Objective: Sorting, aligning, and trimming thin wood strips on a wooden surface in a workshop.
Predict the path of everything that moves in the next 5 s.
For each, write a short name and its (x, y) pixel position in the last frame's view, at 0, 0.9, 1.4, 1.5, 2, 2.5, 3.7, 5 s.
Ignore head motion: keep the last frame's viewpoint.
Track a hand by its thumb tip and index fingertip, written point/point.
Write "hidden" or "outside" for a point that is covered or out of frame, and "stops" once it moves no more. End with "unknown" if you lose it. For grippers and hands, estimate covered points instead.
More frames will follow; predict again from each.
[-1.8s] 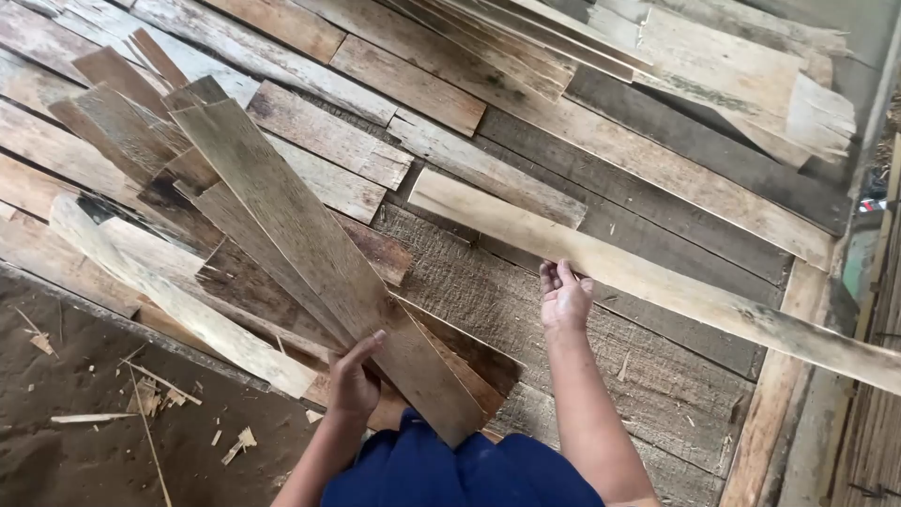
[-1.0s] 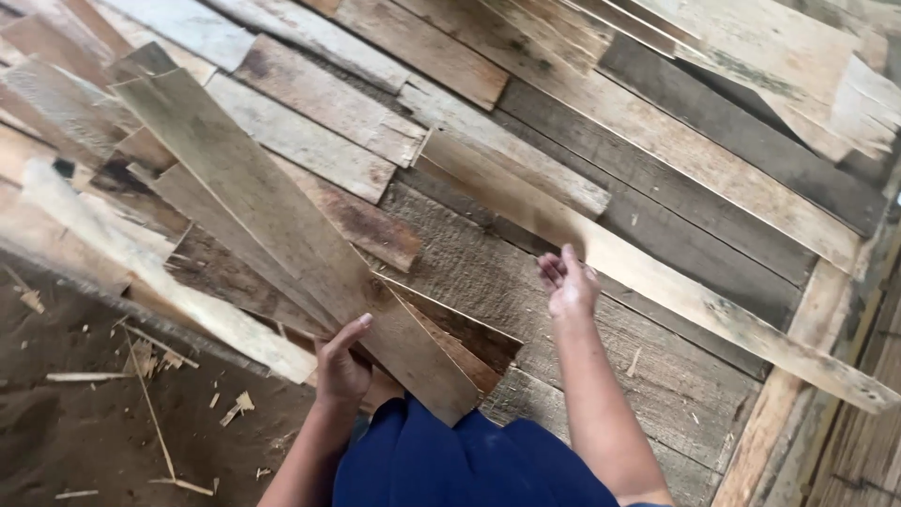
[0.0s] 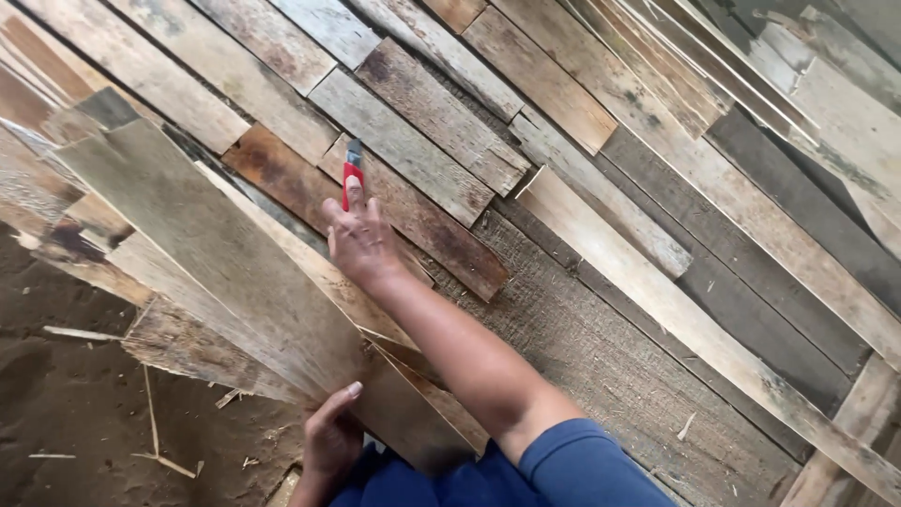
long pale wood strip: (669, 303) (669, 303) (669, 303) (669, 303) (669, 303) (662, 308) (641, 302) (643, 298)
bundle of thin wood strips: (183, 296) (387, 289) (424, 340) (428, 340) (457, 350) stops
red utility knife: (352, 183) (674, 409) (664, 419) (682, 397) (716, 354) (722, 343) (713, 343) (722, 347)
shorter wood strip with a knot: (253, 289) (472, 299) (525, 363) (533, 363) stops
left hand: (355, 387)/(361, 369) (527, 372)/(512, 363) (567, 411)/(528, 381) (544, 440)/(560, 417) (641, 335)/(619, 287) (606, 268)/(599, 225) (601, 267)/(594, 222) (617, 274)/(597, 223)
right hand: (341, 229)/(332, 220) (629, 399)/(650, 406) (630, 417)/(642, 407) (651, 394)/(662, 390) (692, 361)/(707, 328) (701, 358)/(711, 328) (689, 359)/(699, 334) (680, 347)/(698, 332)

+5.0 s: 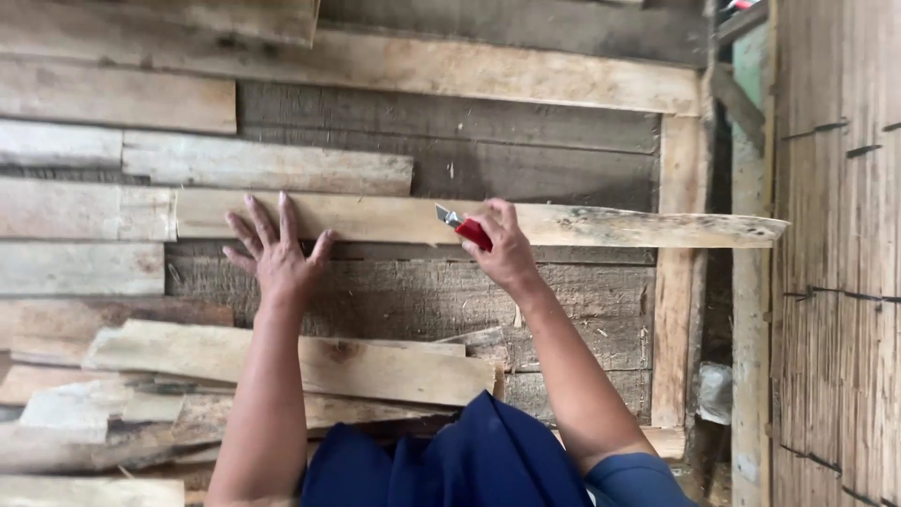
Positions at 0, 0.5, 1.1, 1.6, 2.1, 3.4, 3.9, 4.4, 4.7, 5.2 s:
long pale wood strip: (415, 220) (417, 216) (418, 220) (428, 222) (432, 223) (446, 224) (444, 222) (436, 224) (429, 218) (441, 225)
red utility knife: (473, 232) (553, 222) (607, 247) (693, 282) (671, 239) (665, 235) (668, 257) (755, 254) (781, 290) (816, 471)
dark-speckled wood offcut: hidden hidden hidden hidden hidden hidden hidden (733, 212) (753, 240) (782, 411)
left hand: (333, 233)/(285, 197) (335, 233)/(282, 196) (342, 234)/(280, 200) (645, 248)/(648, 208) (654, 234)/(645, 196) (645, 231)/(646, 197) (648, 233)/(650, 197) (634, 234)/(646, 197) (641, 236)/(647, 197) (661, 282)/(689, 248)
right hand: (463, 248)/(469, 223) (536, 231)/(557, 222) (590, 251)/(600, 228) (699, 263)/(692, 251) (666, 242)/(670, 236) (668, 248)/(666, 251) (665, 267)/(665, 273) (746, 221)/(748, 227) (769, 268)/(758, 283) (815, 443)/(822, 450)

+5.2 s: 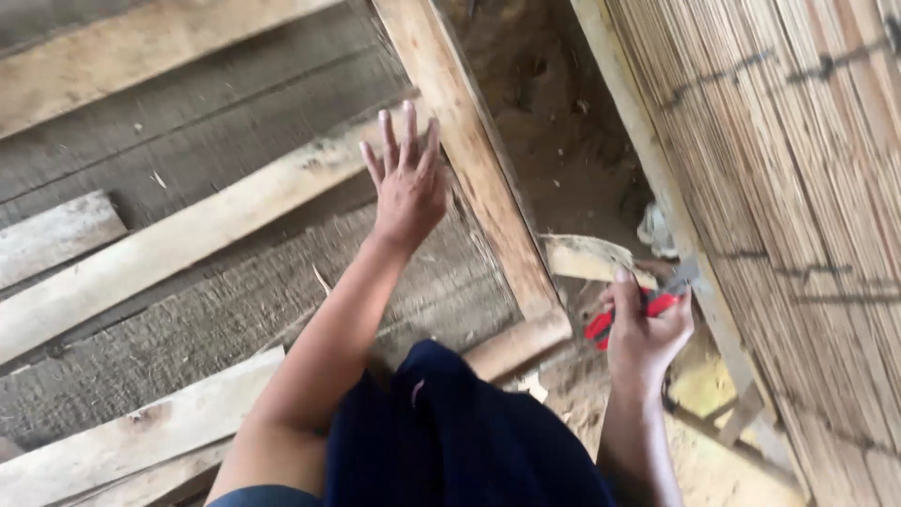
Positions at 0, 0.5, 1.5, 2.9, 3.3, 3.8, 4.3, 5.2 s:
long pale wood strip: (190, 237) (178, 251) stops
red utility knife: (636, 307) (632, 454) (250, 408) (281, 287) (272, 293) (284, 290) (275, 291) (168, 365)
shorter wood strip with a knot: (120, 439) (120, 439) (120, 439) (115, 357) (124, 357) (129, 346) stops
dark-speckled wood offcut: (588, 259) (599, 415) hidden hidden hidden hidden hidden hidden
left hand: (446, 177)/(440, 128) (490, 430)/(502, 412) (163, 479)/(170, 459) outside (35, 412)/outside (47, 404)/outside (48, 401)/outside outside
right hand: (627, 278)/(637, 282) (623, 427)/(632, 434) (272, 454)/(238, 395) (298, 313)/(255, 268) (286, 317)/(241, 267) (282, 300)/(243, 276) (270, 306)/(239, 274) (172, 365)/(112, 362)

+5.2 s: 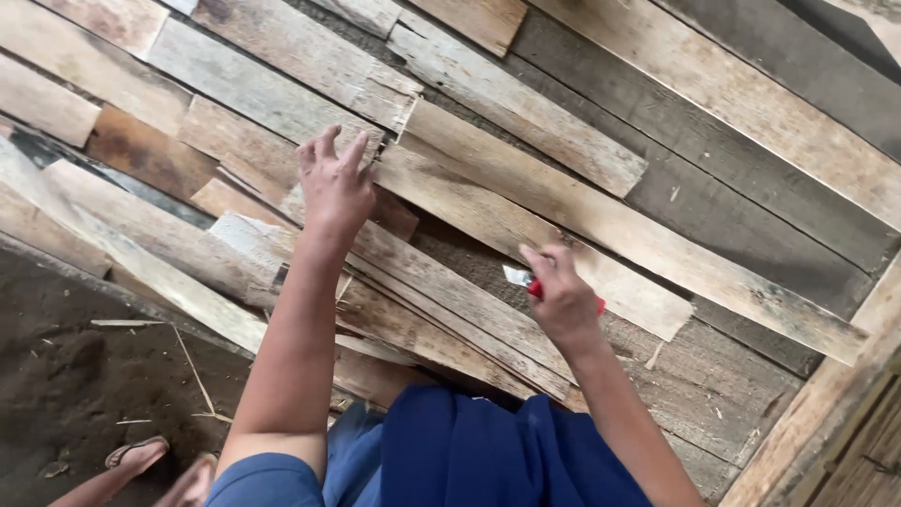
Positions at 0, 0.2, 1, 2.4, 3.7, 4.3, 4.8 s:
red utility knife: (546, 290) (514, 261) (511, 257) (700, 456) (661, 475) (667, 416) (695, 422)
shorter wood strip with a knot: (521, 237) (528, 238) (532, 235) (576, 310) (569, 303) stops
left hand: (376, 173)/(366, 140) (378, 176)/(373, 142) (361, 135)/(358, 118) (659, 347)/(662, 303) (666, 348)/(679, 310) stops
right hand: (536, 286)/(523, 249) (496, 257)/(479, 220) (493, 242)/(481, 222) (732, 430)/(717, 424) (679, 395)/(670, 391) (687, 350)/(683, 347) (695, 364)/(690, 352)

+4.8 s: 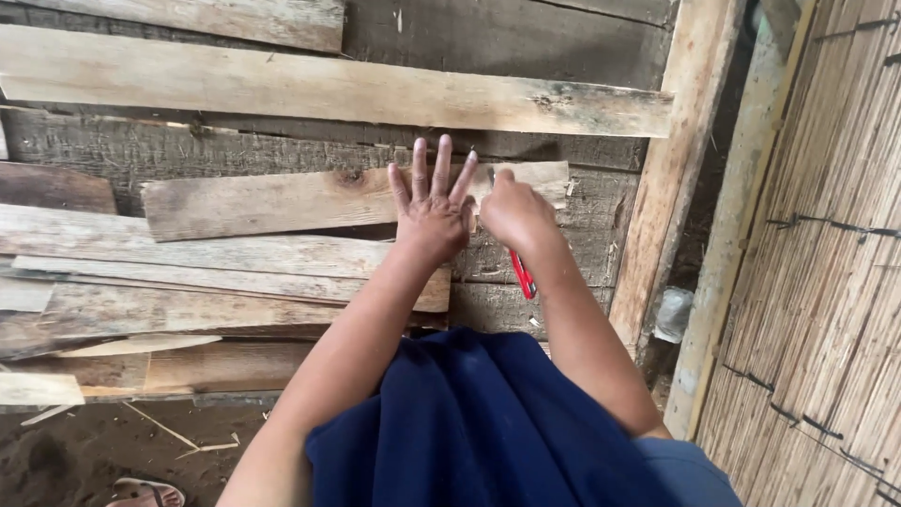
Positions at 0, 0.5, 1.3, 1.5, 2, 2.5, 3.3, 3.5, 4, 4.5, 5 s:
red utility knife: (521, 268) (496, 248) (531, 282) stops
shorter wood strip with a knot: (352, 200) (328, 204) (316, 197) (394, 246) (458, 332) (465, 329) (259, 180) (273, 166) (263, 162) (248, 154) (248, 146)
small pale wood offcut: hidden (535, 183) (583, 315) (603, 406) (586, 414) hidden hidden hidden hidden hidden hidden
left hand: (472, 203)/(474, 158) (478, 207)/(476, 158) (400, 217)/(415, 162) (459, 273)/(496, 220) (519, 396)/(565, 369) (528, 395)/(585, 346) (163, 180)/(140, 167) (81, 194)/(6, 166) (44, 173)/(31, 125) (57, 156)/(15, 115) (60, 151)/(24, 108)
right hand: (487, 208)/(497, 198) (490, 256)/(497, 252) (616, 330)/(626, 319) (614, 425)/(616, 414) (591, 441)/(602, 426) (614, 400)/(630, 369) (305, 232)/(280, 184) (302, 213)/(271, 168) (295, 198)/(266, 155) (281, 188)/(251, 149) (279, 183)/(245, 143)

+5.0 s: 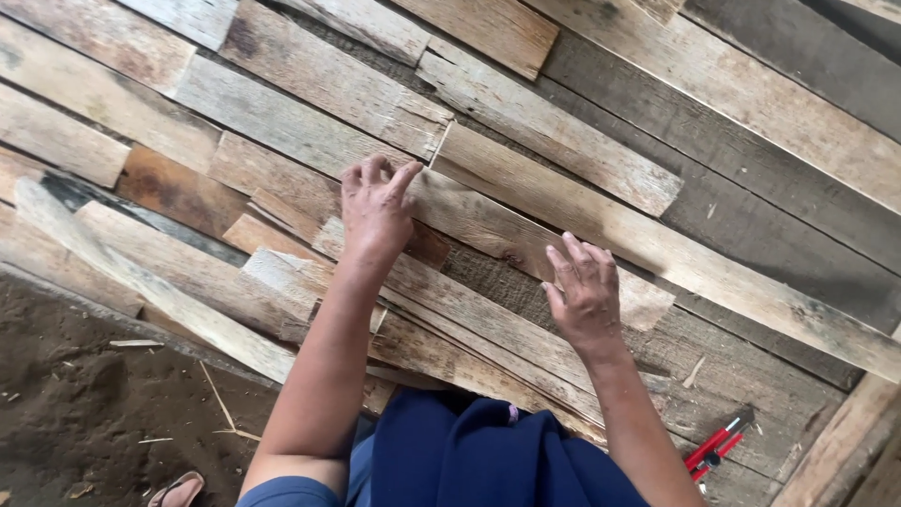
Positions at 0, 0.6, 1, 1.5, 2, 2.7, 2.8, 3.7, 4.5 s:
left hand: (410, 205)/(415, 173) (407, 185)/(415, 159) (496, 205)/(479, 150) (517, 207)/(506, 160) (517, 207)/(504, 158) (522, 206)/(508, 160) (523, 204)/(508, 160) (535, 204)/(526, 159) (535, 205)/(525, 162)
right hand: (547, 283)/(548, 250) (655, 273)/(668, 241) (697, 300)/(723, 257) (694, 292)/(721, 266) (693, 296)/(712, 263) (692, 298)/(709, 271) (694, 298)/(710, 271) (667, 296)/(678, 273) (680, 294)/(691, 272)

